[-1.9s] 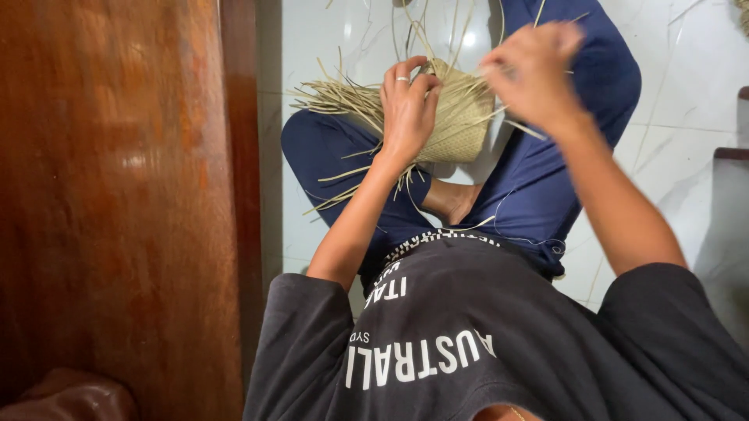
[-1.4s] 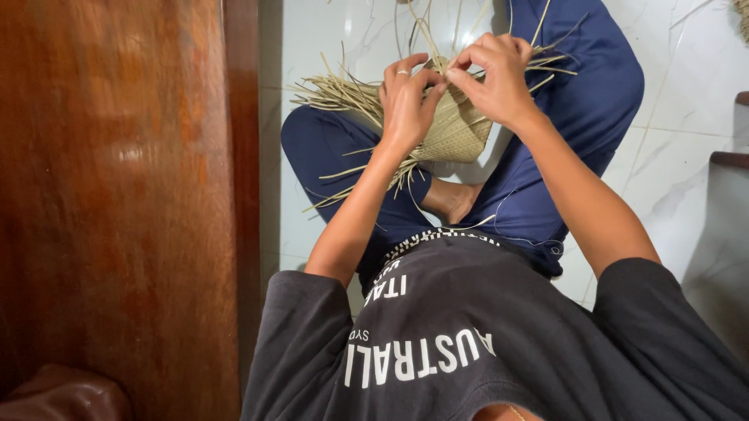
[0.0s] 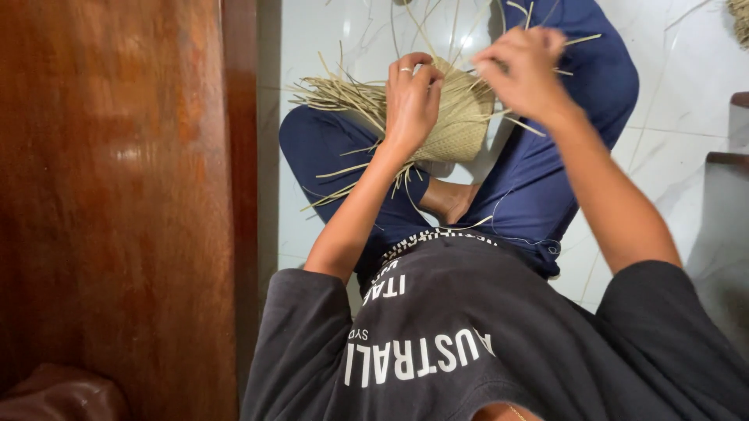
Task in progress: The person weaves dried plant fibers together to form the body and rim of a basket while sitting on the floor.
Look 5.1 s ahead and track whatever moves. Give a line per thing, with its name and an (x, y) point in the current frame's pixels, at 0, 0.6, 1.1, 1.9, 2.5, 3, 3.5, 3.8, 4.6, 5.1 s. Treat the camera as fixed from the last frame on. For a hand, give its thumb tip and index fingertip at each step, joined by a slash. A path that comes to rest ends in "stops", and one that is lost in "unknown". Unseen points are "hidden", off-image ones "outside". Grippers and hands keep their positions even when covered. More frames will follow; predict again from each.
partly woven straw basket with loose fiber ends: (451, 117) (449, 120) (446, 119) (433, 115) (436, 109) (435, 110) (439, 111) (441, 109) (449, 114) (451, 117)
left hand: (435, 80)/(437, 79) (439, 82)/(439, 84) (433, 78)/(436, 79) (435, 75)/(424, 87) (371, 73)/(351, 67) (449, 62)/(413, 92) (444, 69)/(427, 86) (387, 71)/(372, 72) (458, 62)/(437, 31) (452, 58)/(448, 68)
right hand: (484, 63)/(481, 65) (445, 64)/(445, 66) (474, 61)/(479, 54) (452, 69)/(446, 67) (460, 65)/(449, 65) (460, 66)/(452, 64) (463, 67)/(454, 66) stops

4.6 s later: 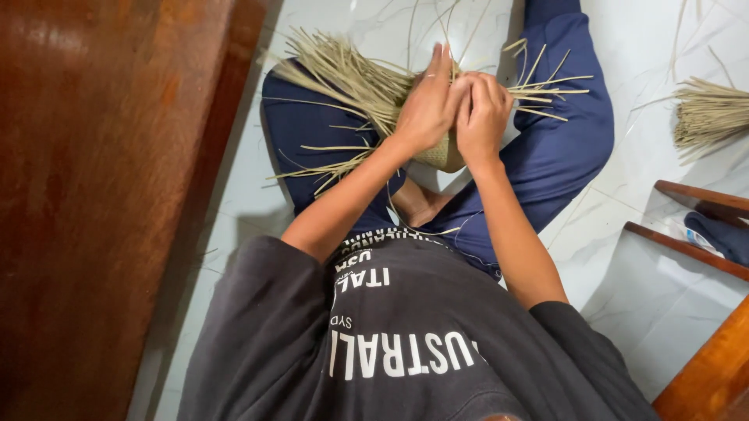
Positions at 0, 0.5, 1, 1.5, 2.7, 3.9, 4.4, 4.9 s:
partly woven straw basket with loose fiber ends: (440, 129) (442, 133) (436, 129) (437, 126) (438, 135) (489, 85) (477, 72) (491, 75)
left hand: (467, 81)/(455, 41) (461, 75)/(454, 83) (459, 68)/(448, 64) (459, 72)/(448, 66) (454, 70)/(439, 75) (469, 64)/(471, 44) (439, 34)/outside (453, 66)/(449, 55)
right hand: (468, 91)/(463, 87) (469, 87)/(464, 87) (445, 98)/(462, 79) (418, 132)/(450, 92) (462, 77)/(459, 63) (523, 103)/(520, 89) (470, 82)/(527, 19) (455, 25)/outside

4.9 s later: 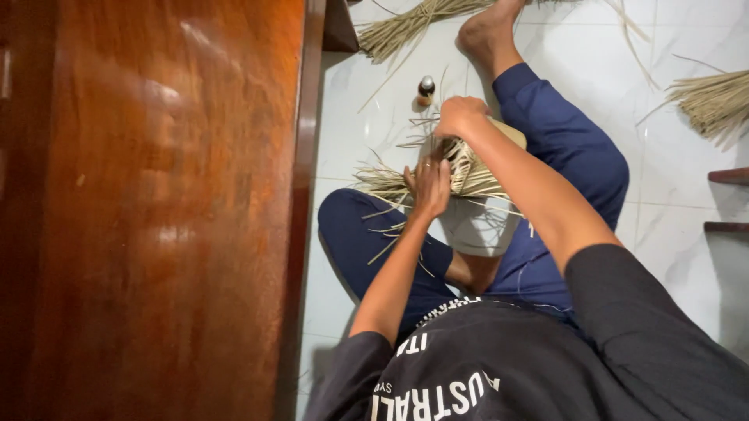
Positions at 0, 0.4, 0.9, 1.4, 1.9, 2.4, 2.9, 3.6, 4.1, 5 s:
partly woven straw basket with loose fiber ends: (477, 158) (483, 152) (484, 160) (491, 154) (489, 155) (492, 154) (487, 155) (500, 160) (491, 154) (490, 153)
left hand: (446, 163)/(441, 156) (444, 162)/(441, 148) (418, 147)/(414, 130) (469, 169)/(464, 167) (471, 171)/(468, 156) (471, 170)/(470, 165) (468, 167)/(469, 165) (473, 166)/(472, 149) (471, 163)/(463, 143) (475, 162)/(474, 158)
right hand: (438, 134)/(455, 107) (479, 64)/(480, 56) (545, 60)/(551, 56) (469, 167)/(479, 166) (477, 168)/(486, 164) (479, 168)/(483, 166) (477, 159)/(486, 161) unknown

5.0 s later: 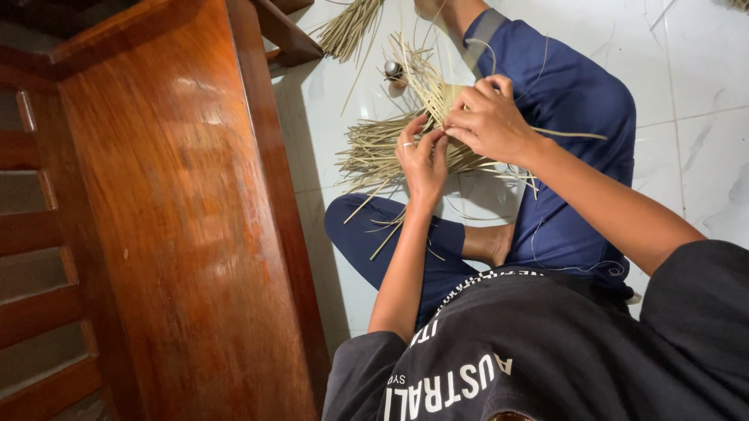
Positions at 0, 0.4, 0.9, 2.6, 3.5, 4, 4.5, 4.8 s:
left hand: (445, 136)/(442, 133) (440, 135)/(437, 132) (442, 135)/(438, 123) (438, 123)/(432, 110) (436, 118)/(438, 118) (435, 115)/(426, 107) (435, 116)/(434, 111) (437, 113)/(437, 112)

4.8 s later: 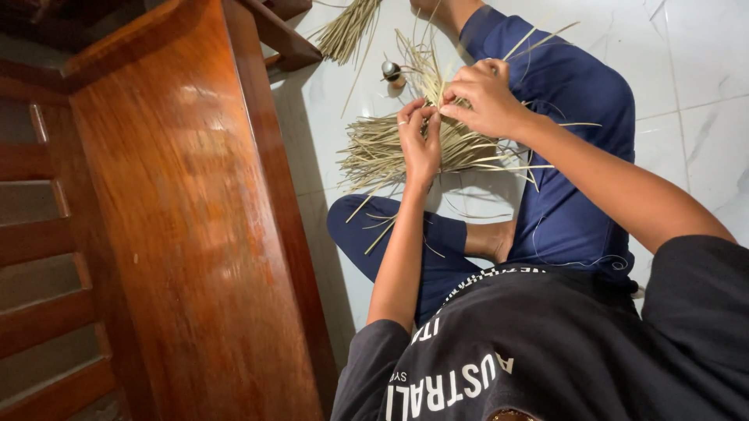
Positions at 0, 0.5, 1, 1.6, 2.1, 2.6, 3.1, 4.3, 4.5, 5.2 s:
left hand: (437, 115)/(437, 113) (437, 115)/(438, 115) (431, 116)/(431, 109) (433, 115)/(430, 104) (435, 112)/(434, 109) (434, 112)/(431, 98) (438, 110)/(436, 106) (430, 109)/(428, 99) (431, 107)/(431, 104) (435, 106)/(434, 104)
right hand: (442, 108)/(446, 109) (441, 100)/(449, 102) (444, 100)/(452, 105) (605, 18)/(609, 13) (439, 104)/(445, 106) (449, 99)/(445, 101) (446, 107)/(452, 109) (525, 38)/(527, 37) (440, 91)/(440, 90) (440, 92)/(446, 96)

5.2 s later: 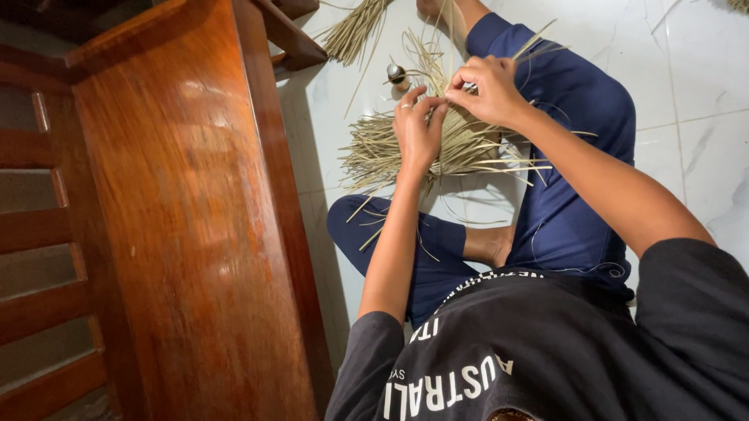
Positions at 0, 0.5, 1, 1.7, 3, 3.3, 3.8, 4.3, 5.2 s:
left hand: (442, 107)/(442, 105) (436, 107)/(437, 106) (437, 104)/(434, 97) (436, 103)/(436, 93) (434, 104)/(431, 106) (434, 105)/(428, 105) (434, 104)/(429, 95) (440, 101)/(440, 99) (433, 102)/(434, 103)

